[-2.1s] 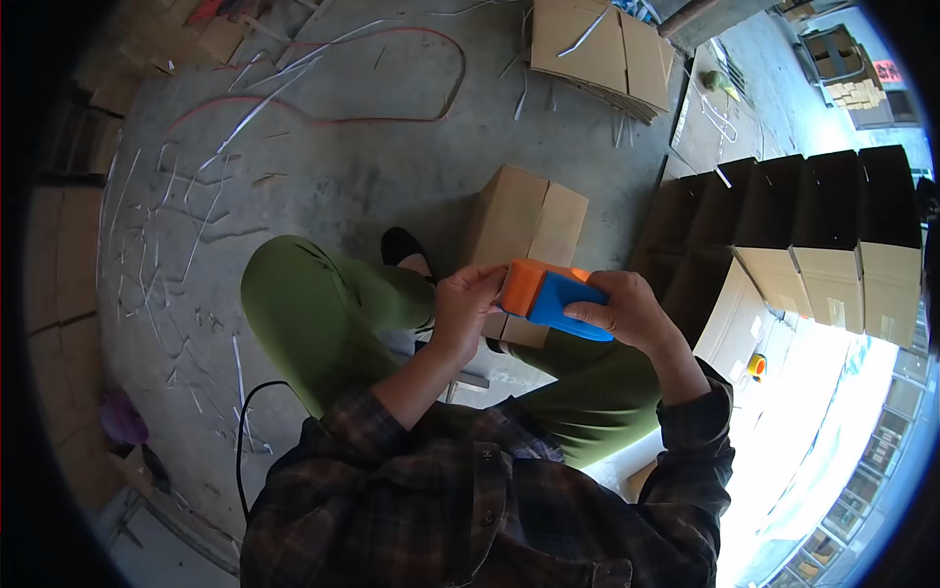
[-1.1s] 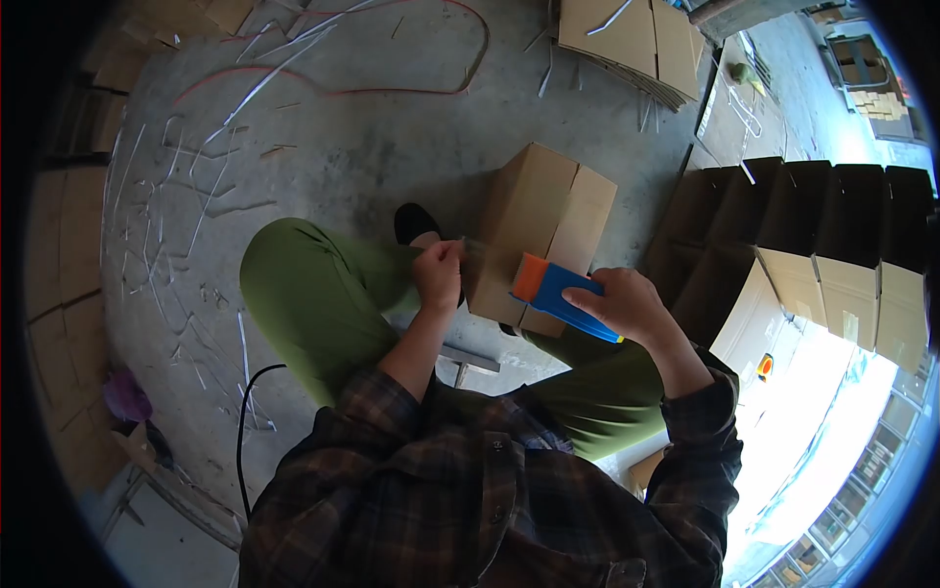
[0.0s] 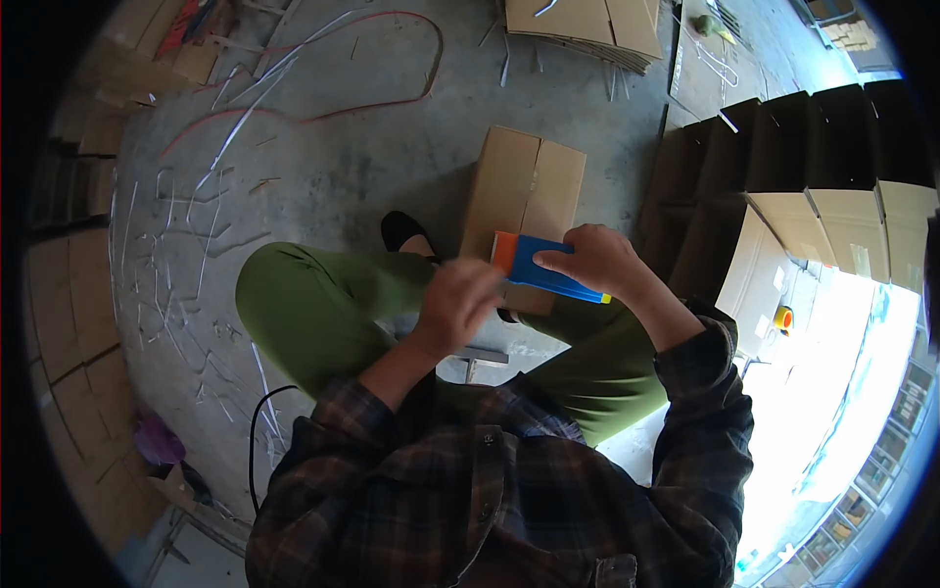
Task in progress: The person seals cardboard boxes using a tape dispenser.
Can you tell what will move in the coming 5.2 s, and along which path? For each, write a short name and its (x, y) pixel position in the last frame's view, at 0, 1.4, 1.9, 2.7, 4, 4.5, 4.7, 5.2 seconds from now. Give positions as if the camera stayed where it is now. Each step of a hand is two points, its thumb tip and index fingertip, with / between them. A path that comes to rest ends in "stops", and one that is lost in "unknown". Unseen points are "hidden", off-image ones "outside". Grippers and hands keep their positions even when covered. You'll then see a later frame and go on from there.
blue and orange tape dispenser: (543, 265) (640, 287) (594, 275) (598, 246) (557, 230) (555, 211) (546, 198) (527, 188)
brown cardboard box: (524, 210) (535, 219) (533, 218) (516, 222) (510, 196) stops
left hand: (484, 280)/(475, 257) (510, 285)/(539, 215) (512, 285)/(540, 212) (486, 230)/(465, 201) (475, 185)/(507, 200) (404, 153)/(407, 163) (387, 142)/(393, 152) (379, 146)/(384, 154)
right hand: (538, 263)/(570, 260) (641, 284)/(656, 288) (585, 268)/(605, 272) (575, 211)/(580, 212) (575, 228)/(584, 226) (568, 206)/(582, 208) (555, 188)/(578, 195) (528, 180)/(559, 186)

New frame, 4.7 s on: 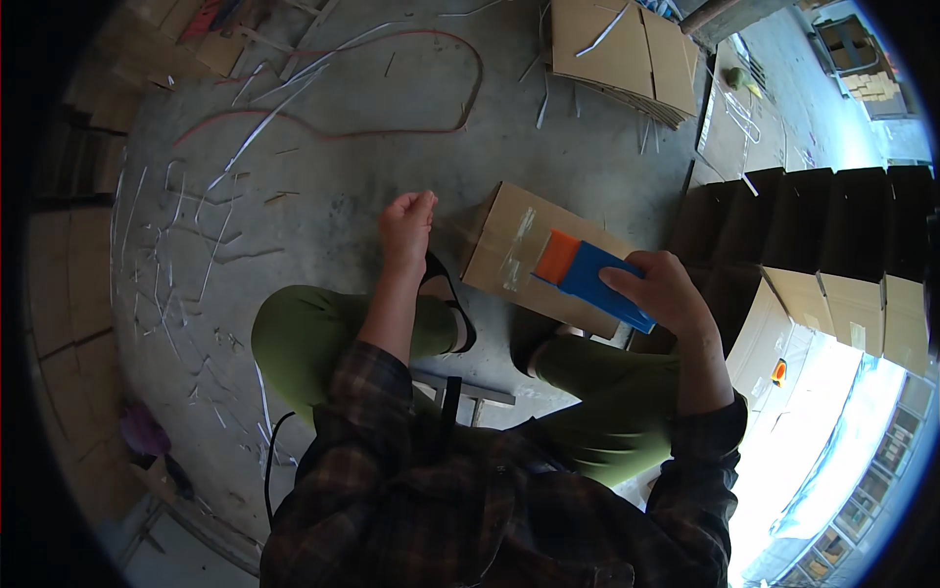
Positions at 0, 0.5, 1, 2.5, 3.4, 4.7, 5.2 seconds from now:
blue and orange tape dispenser: (590, 278) (574, 265) (561, 260) (567, 264) (598, 281) (659, 314) (637, 287)
brown cardboard box: (543, 256) (543, 256) (543, 256) (546, 260) (595, 275) (572, 261) (563, 243)
left hand: (429, 190)/(434, 201) (418, 189)/(421, 198) (441, 205)/(443, 214) (461, 220)/(481, 214) (551, 228)/(540, 176) (625, 320)/(670, 264) (595, 293)/(634, 234)
right hand: (603, 273)/(619, 276) (577, 261)/(602, 265) (563, 254)/(596, 262) (563, 255)/(596, 264) (593, 272)/(617, 276) (666, 311)/(672, 311) (647, 285)/(646, 278)

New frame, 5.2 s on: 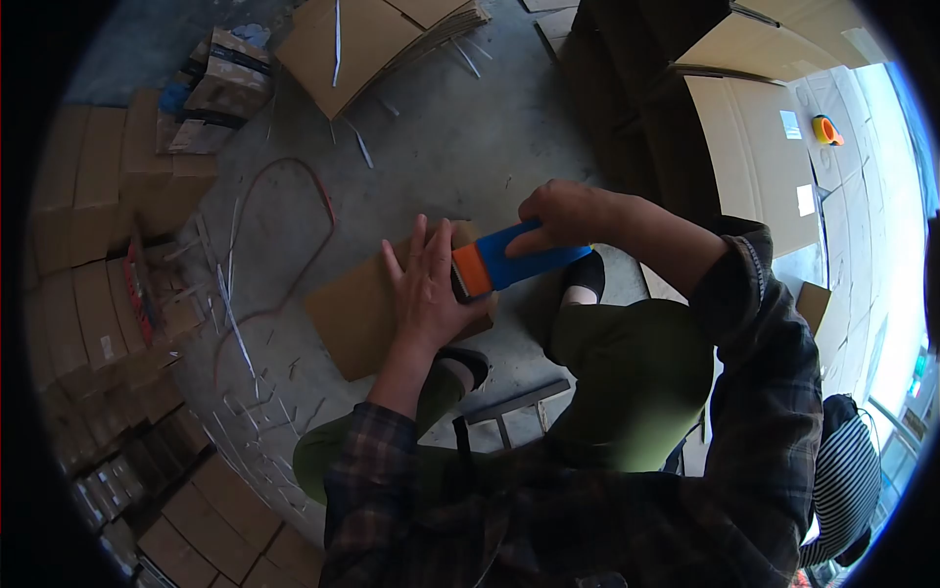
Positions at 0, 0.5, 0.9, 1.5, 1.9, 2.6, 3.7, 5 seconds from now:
blue and orange tape dispenser: (511, 257) (567, 232) (512, 248) (538, 235) (548, 232) (569, 251) (557, 242) (416, 262)
brown cardboard box: (394, 300) (395, 296) (395, 295) (390, 304) (386, 305) (431, 312) (431, 293) (471, 263)
left hand: (486, 292)/(447, 221) (481, 292)/(447, 219) (485, 294)/(449, 220) (497, 303)/(445, 218) (470, 277)/(420, 220) (330, 277)/(334, 276) (382, 323)/(394, 306) (514, 262)/(478, 227)
right hand: (509, 255)/(528, 228) (562, 231)/(583, 208) (507, 243)/(532, 223) (483, 274)/(482, 257) (491, 253)/(495, 238) (526, 298)/(513, 286) (500, 277)/(502, 261) (426, 246)/(444, 209)

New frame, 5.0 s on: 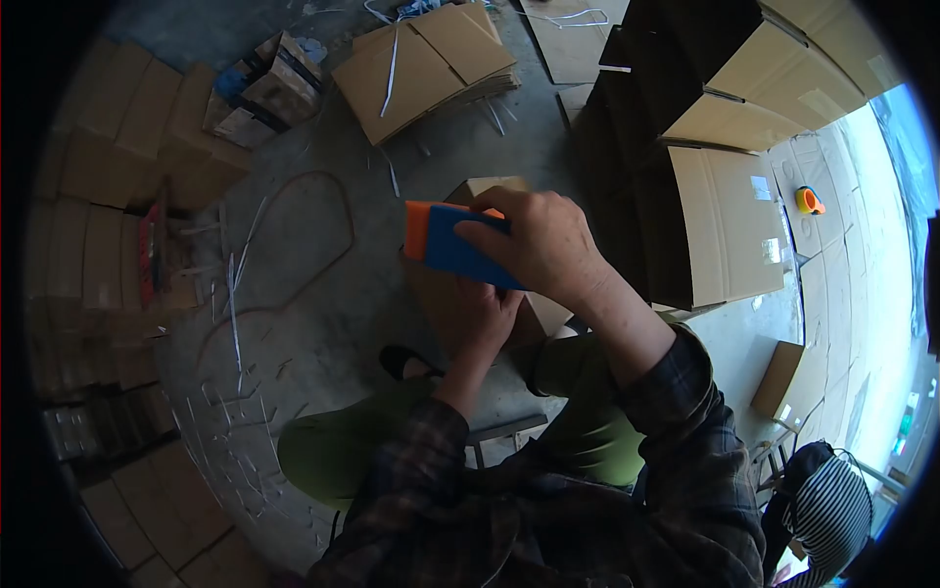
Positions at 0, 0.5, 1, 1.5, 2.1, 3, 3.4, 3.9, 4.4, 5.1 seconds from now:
blue and orange tape dispenser: (458, 243) (454, 256) (500, 295) hidden hidden (536, 311) (490, 322) (510, 257) (510, 239) (539, 313)
brown cardboard box: (477, 287) (524, 238) (245, 258) (805, 262) (800, 232) (762, 208) stops
brown cardboard box: (421, 69) (421, 69) (421, 69) (421, 69) (421, 69) (421, 69) (421, 69) (421, 69) (426, 63) (435, 253)
left hand: (517, 283)/(491, 251) (460, 288)/(461, 277) (208, 356)/(216, 330) (785, 254)/(792, 237) (799, 223)/(794, 229) (677, 150)/(675, 155) (385, 171)/(394, 191) (357, 175)/(360, 180) (378, 111)/(383, 116) (422, 383)/(439, 374)
right hand: (470, 230)/(484, 211) (463, 248)/(479, 227) (472, 307)/(485, 289) (428, 416)/(429, 410) (512, 441)/(521, 449) (449, 334)/(445, 320) (474, 320)/(493, 302) (515, 259)/(525, 243) (519, 245)/(511, 218) (536, 296)/(534, 293)

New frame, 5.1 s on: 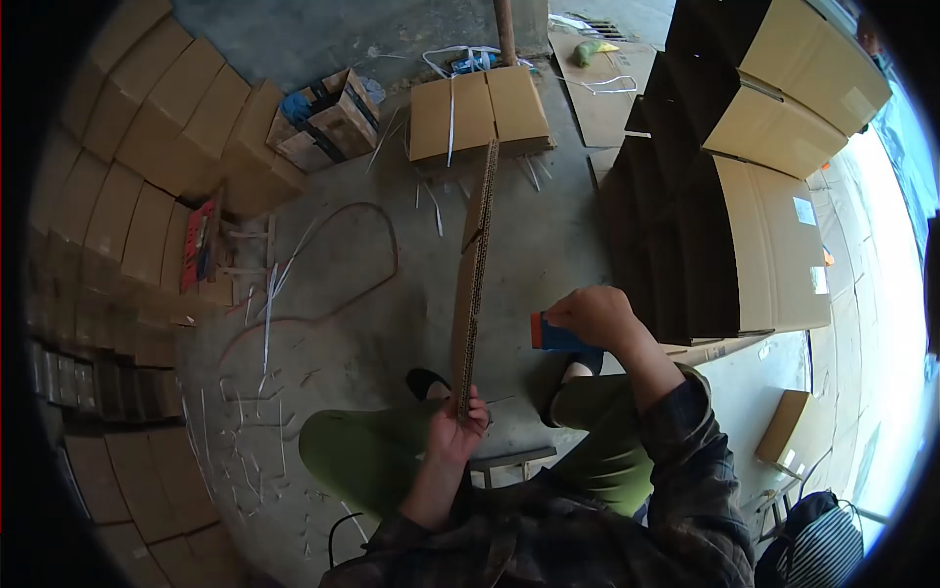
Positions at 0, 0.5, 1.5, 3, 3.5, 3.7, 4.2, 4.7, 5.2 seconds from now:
blue and orange tape dispenser: (558, 332) (573, 327) (526, 345) (558, 392) (559, 389) (555, 387) (558, 392) (561, 388) (558, 385)
brown cardboard box: (476, 279) (506, 308) (500, 343) (473, 354) stops
left hand: (451, 387)/(467, 381) (493, 415)/(516, 415) (462, 416)/(465, 404) (432, 373)/(428, 374) (459, 400)/(444, 377) (504, 429)/(493, 423) (505, 382)/(496, 371) (473, 318)/(461, 279) (493, 337)/(473, 309)
right hand: (556, 317)/(555, 316) (533, 317)/(561, 312) (489, 316)/(521, 319) (522, 371)/(545, 366) (523, 374)/(540, 371) (523, 373)/(540, 369) (519, 376)/(539, 371) (520, 374)/(540, 369) (513, 373)/(535, 368)

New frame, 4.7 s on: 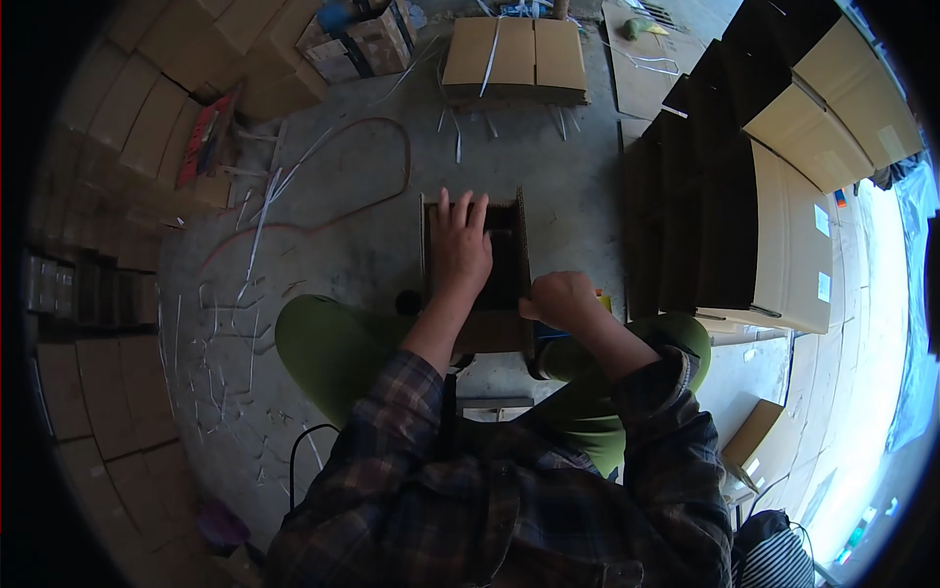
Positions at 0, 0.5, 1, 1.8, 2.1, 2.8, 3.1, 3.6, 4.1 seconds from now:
blue and orange tape dispenser: (566, 326) (563, 322) (562, 309) (569, 271) (568, 269) (574, 274) (567, 225) stops
left hand: (488, 236)/(485, 192) (502, 262)/(487, 229) (498, 238)/(498, 244) (431, 274)/(407, 239) (466, 280)/(440, 248) (492, 285)/(465, 249) (492, 289)/(472, 252) (491, 299)/(477, 256) (491, 300)/(480, 259)
right hand: (527, 303)/(547, 303) (519, 301)/(541, 301) (517, 290)/(548, 286) (498, 257)/(533, 259) (500, 261)/(536, 262) (501, 268)/(533, 270) (512, 206)/(538, 215) (517, 205)/(524, 209) (521, 207)/(523, 202)

